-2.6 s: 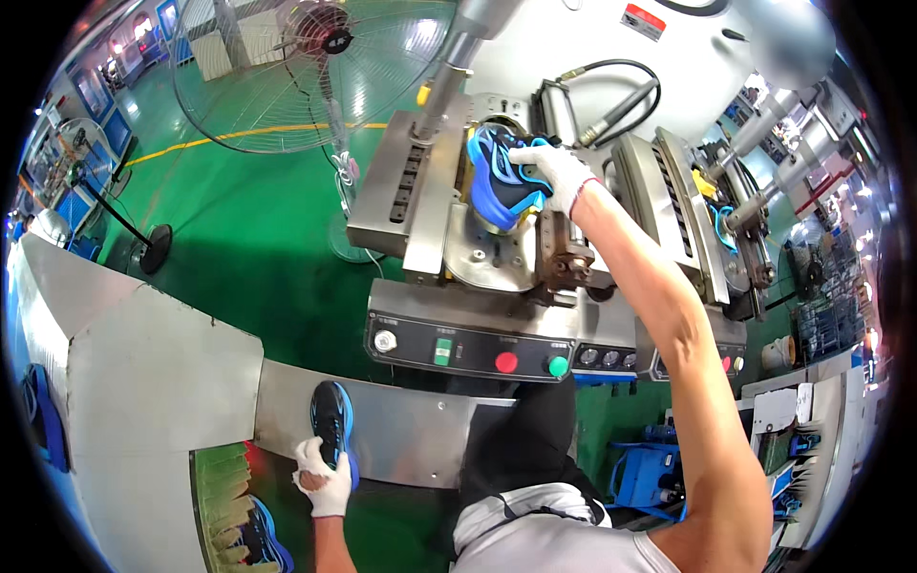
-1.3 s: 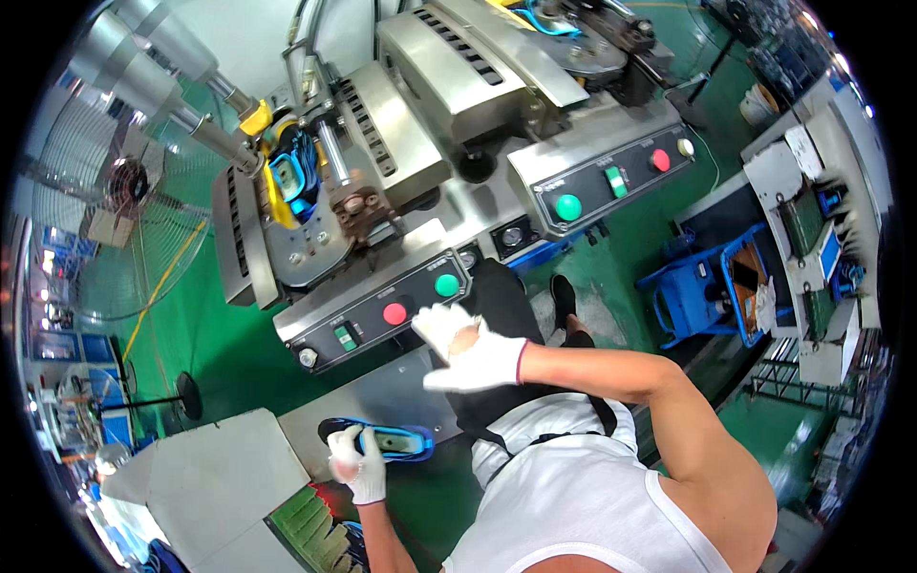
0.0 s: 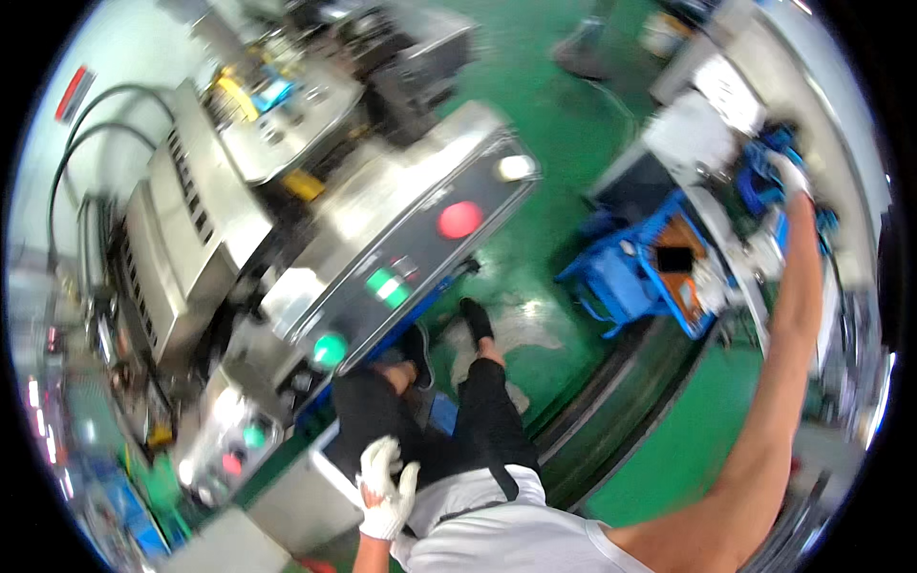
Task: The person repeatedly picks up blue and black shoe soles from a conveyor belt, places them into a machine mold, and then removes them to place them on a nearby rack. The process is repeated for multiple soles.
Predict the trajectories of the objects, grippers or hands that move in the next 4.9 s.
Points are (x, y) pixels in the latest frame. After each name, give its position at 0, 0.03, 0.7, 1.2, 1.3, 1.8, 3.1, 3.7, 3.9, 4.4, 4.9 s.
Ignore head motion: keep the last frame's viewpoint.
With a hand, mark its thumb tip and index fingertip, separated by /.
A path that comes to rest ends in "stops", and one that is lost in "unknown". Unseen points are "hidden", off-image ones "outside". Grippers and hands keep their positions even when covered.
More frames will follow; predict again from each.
blue and black sneaker: (764, 172) (767, 175) hidden hidden hidden hidden (783, 162) stops
blue and black sneaker: (269, 92) (269, 92) (269, 92) (269, 92) (269, 92) (269, 92) (269, 92) (305, 114) (280, 93) (352, 466) (345, 438)
blue and black sneaker: hidden hidden outside outside outside outside (476, 397) (522, 351) (528, 342) (359, 78) (331, 110)
left hand: (411, 468)/(393, 444) (411, 468)/(393, 443) outside outside outside outside (290, 246)/(250, 185) (275, 69)/(267, 58) (226, 66)/(222, 48) (356, 476)/(375, 463) (359, 481)/(371, 464)
right hand: (771, 150)/(768, 149) (774, 149)/(767, 152) (483, 347)/(480, 316) (504, 288)/(501, 259) (510, 289)/(506, 261) (494, 319)/(487, 293) (487, 435)/(503, 402) (537, 401)/(540, 402) (539, 394)/(547, 381) (365, 101)/(424, 90) (308, 110)/(329, 89)

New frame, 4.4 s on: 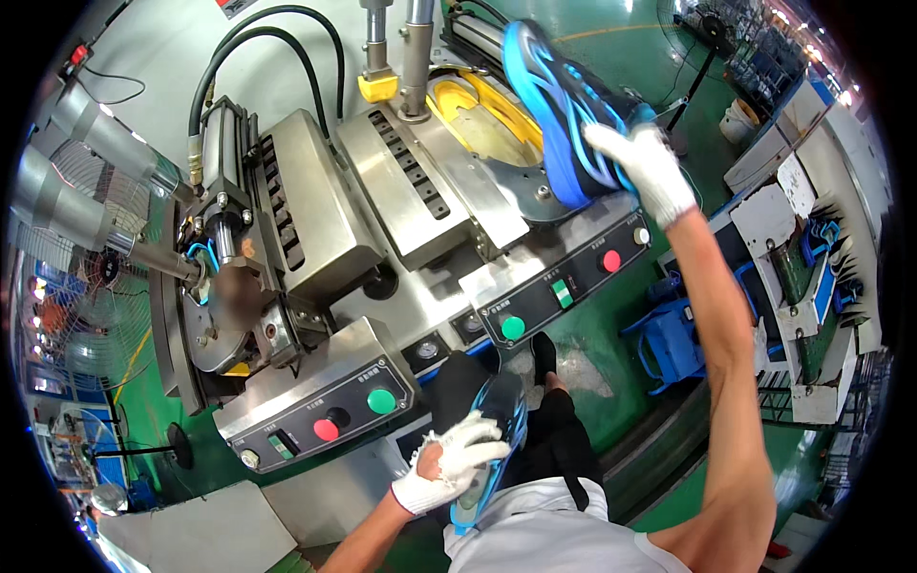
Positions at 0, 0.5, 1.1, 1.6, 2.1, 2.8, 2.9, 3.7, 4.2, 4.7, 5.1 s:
blue and black sneaker: (205, 269) (205, 269) (205, 269) (205, 269) (205, 269) (205, 269) (205, 269) (205, 269) (205, 269) (205, 269) (248, 274)
blue and black sneaker: (487, 447) (460, 428) (459, 440) (468, 464) (721, 397) hidden hidden hidden hidden hidden hidden
blue and black sneaker: (573, 115) (494, 128) (489, 81) stops
blue and black sneaker: outside outside outside outside outside outside outside outside (348, 521) (392, 423) (481, 424)
left hand: (470, 463)/(504, 448) (452, 474)/(476, 456) (462, 471)/(479, 445) (495, 448)/(500, 425) (701, 492)/(734, 474) (524, 458)/(523, 441) (505, 462)/(500, 448) outside (375, 542)/(340, 526) (257, 310)/(219, 275) (242, 243)/(216, 235)
right hand: (589, 136)/(608, 141) (482, 121)/(498, 109) (484, 190)/(496, 133) (525, 400)/(545, 341) (652, 452)/(673, 432) (835, 333)/(834, 339) (836, 335)/(834, 348) (597, 361)/(603, 335) (413, 461)/(408, 454) (470, 449)/(426, 403) (536, 469)/(506, 396)

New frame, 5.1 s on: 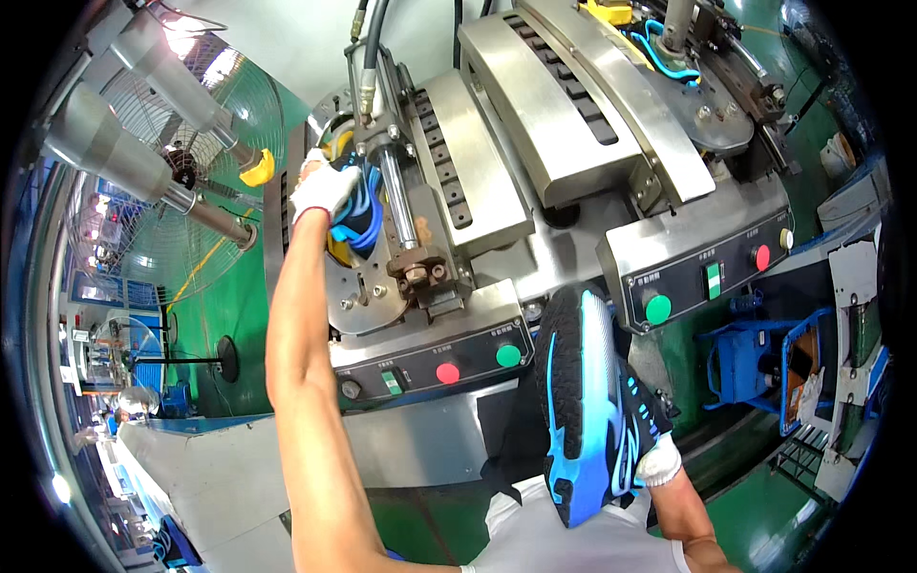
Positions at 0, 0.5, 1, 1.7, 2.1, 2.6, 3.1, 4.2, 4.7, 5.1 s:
blue and black sneaker: (355, 203) (294, 388) (367, 452) (370, 450) (370, 457) (400, 461) (482, 462) (870, 313) hidden hidden
blue and black sneaker: (590, 405) (549, 334) (358, 182) (391, 180) (358, 207) (354, 219) stops
left hand: (353, 170)/(321, 159) (294, 415)/(265, 402) (396, 469)/(374, 465) (397, 479)/(374, 474) (385, 465)/(367, 463) (396, 459)/(382, 451) (469, 449)/(460, 445) (611, 429)/(614, 403) (575, 429)/(566, 408) (441, 531)/(433, 532)
right hand: (631, 462)/(615, 380) (587, 399)/(589, 381) (338, 169)/(351, 164) (362, 175)/(376, 161) (337, 217)/(354, 202) (471, 362)/(463, 327) (485, 471)/(478, 431) (876, 308)/(876, 307) (787, 354)/(792, 344) (635, 349)/(633, 324)

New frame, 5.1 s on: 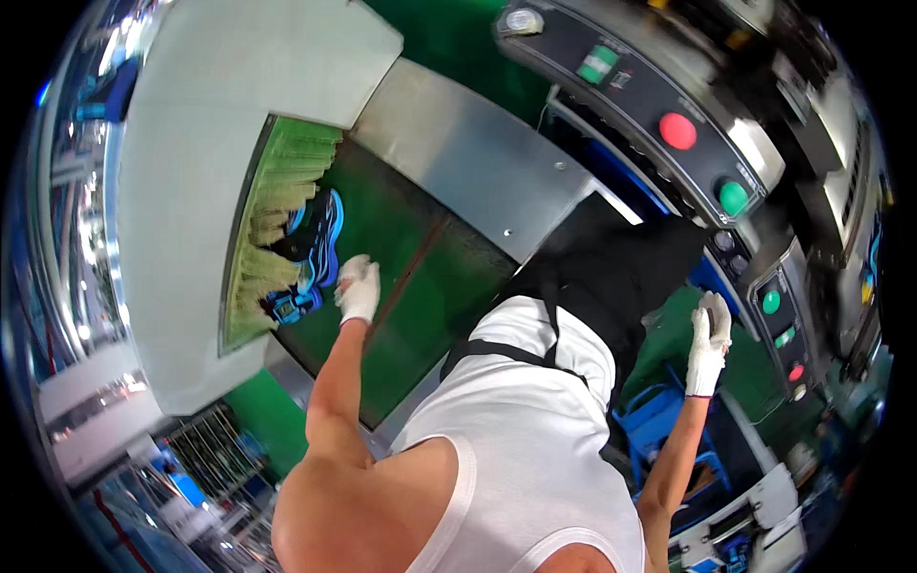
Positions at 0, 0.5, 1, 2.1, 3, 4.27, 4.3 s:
blue and black sneaker: hidden hidden hidden hidden (853, 221) (680, 260) (677, 259)
blue and black sneaker: (292, 304) (295, 310) (361, 301) (635, 255) (730, 397) (864, 233) (861, 230)
left hand: (371, 271)/(360, 266) (283, 312)/(278, 318) (343, 311)/(338, 312) (581, 280)/(593, 262) unknown
right hand: (702, 311)/(714, 294) (724, 290)/(737, 274) (703, 326)/(717, 312) (565, 274)/(579, 251) (686, 418)/(680, 421) (866, 216)/(869, 227) (864, 214)/(867, 225)

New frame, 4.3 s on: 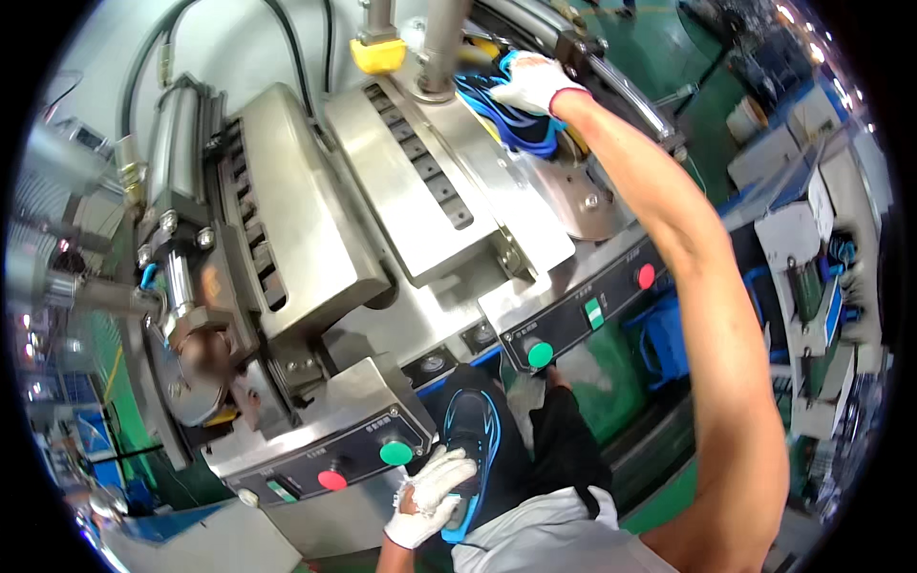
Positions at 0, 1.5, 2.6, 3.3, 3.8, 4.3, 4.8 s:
blue and black sneaker: (470, 456) (695, 410) (845, 324) hidden hidden hidden hidden
blue and black sneaker: (152, 286) (152, 286) (152, 286) (152, 286) (152, 286) (152, 286) (225, 291)
blue and black sneaker: (510, 109) (537, 47) stops
blue and black sneaker: outside outside outside outside outside (419, 489) (536, 441)
left hand: (456, 498)/(471, 470) (703, 482)/(725, 469) (517, 475)/(507, 437) outside outside (319, 480)/(279, 437) (227, 258)/(190, 244)
right hand: (493, 92)/(510, 78) (649, 462)/(665, 442) (852, 333)/(847, 336) (615, 371)/(615, 346) (518, 432)/(507, 405) (446, 492)/(425, 479) (590, 406)/(529, 407)

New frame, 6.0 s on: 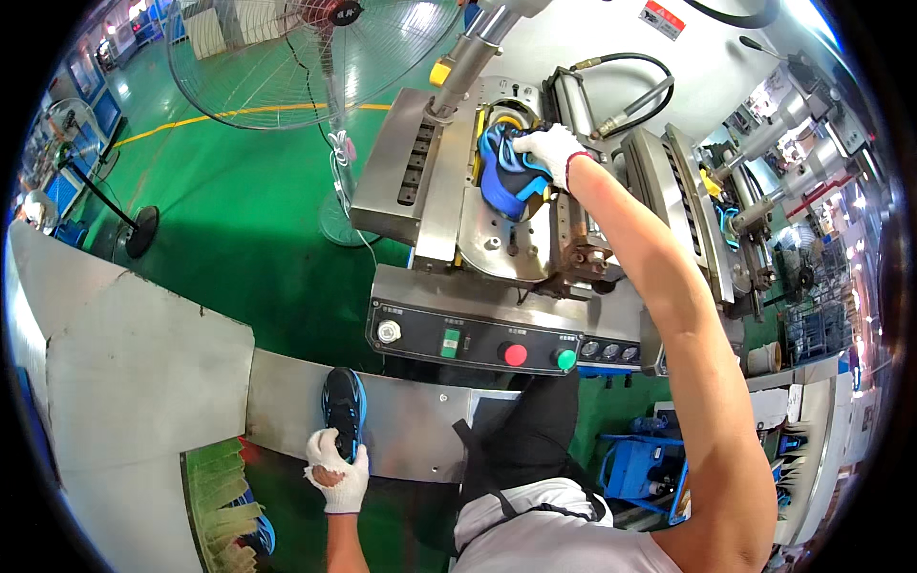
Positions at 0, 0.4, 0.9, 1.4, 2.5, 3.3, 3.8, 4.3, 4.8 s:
blue and black sneaker: (344, 415) (340, 413) (347, 417) (383, 440) (730, 471) hidden hidden hidden hidden
blue and black sneaker: outside outside outside outside outside outside outside outside (349, 567)
left hand: (356, 451)/(332, 435) (353, 456)/(328, 440) (353, 456)/(326, 438) (371, 462)/(341, 442) (629, 469)/(654, 444) (588, 460)/(589, 438) (352, 540)/(341, 539) outside outside
right hand: (507, 138)/(517, 140) (503, 154)/(522, 146) (496, 152)/(507, 145) (524, 380)/(542, 329) (681, 493)/(679, 487) (763, 445)/(769, 448) (605, 438)/(613, 421) (630, 407)/(636, 389) (627, 418)/(630, 403)

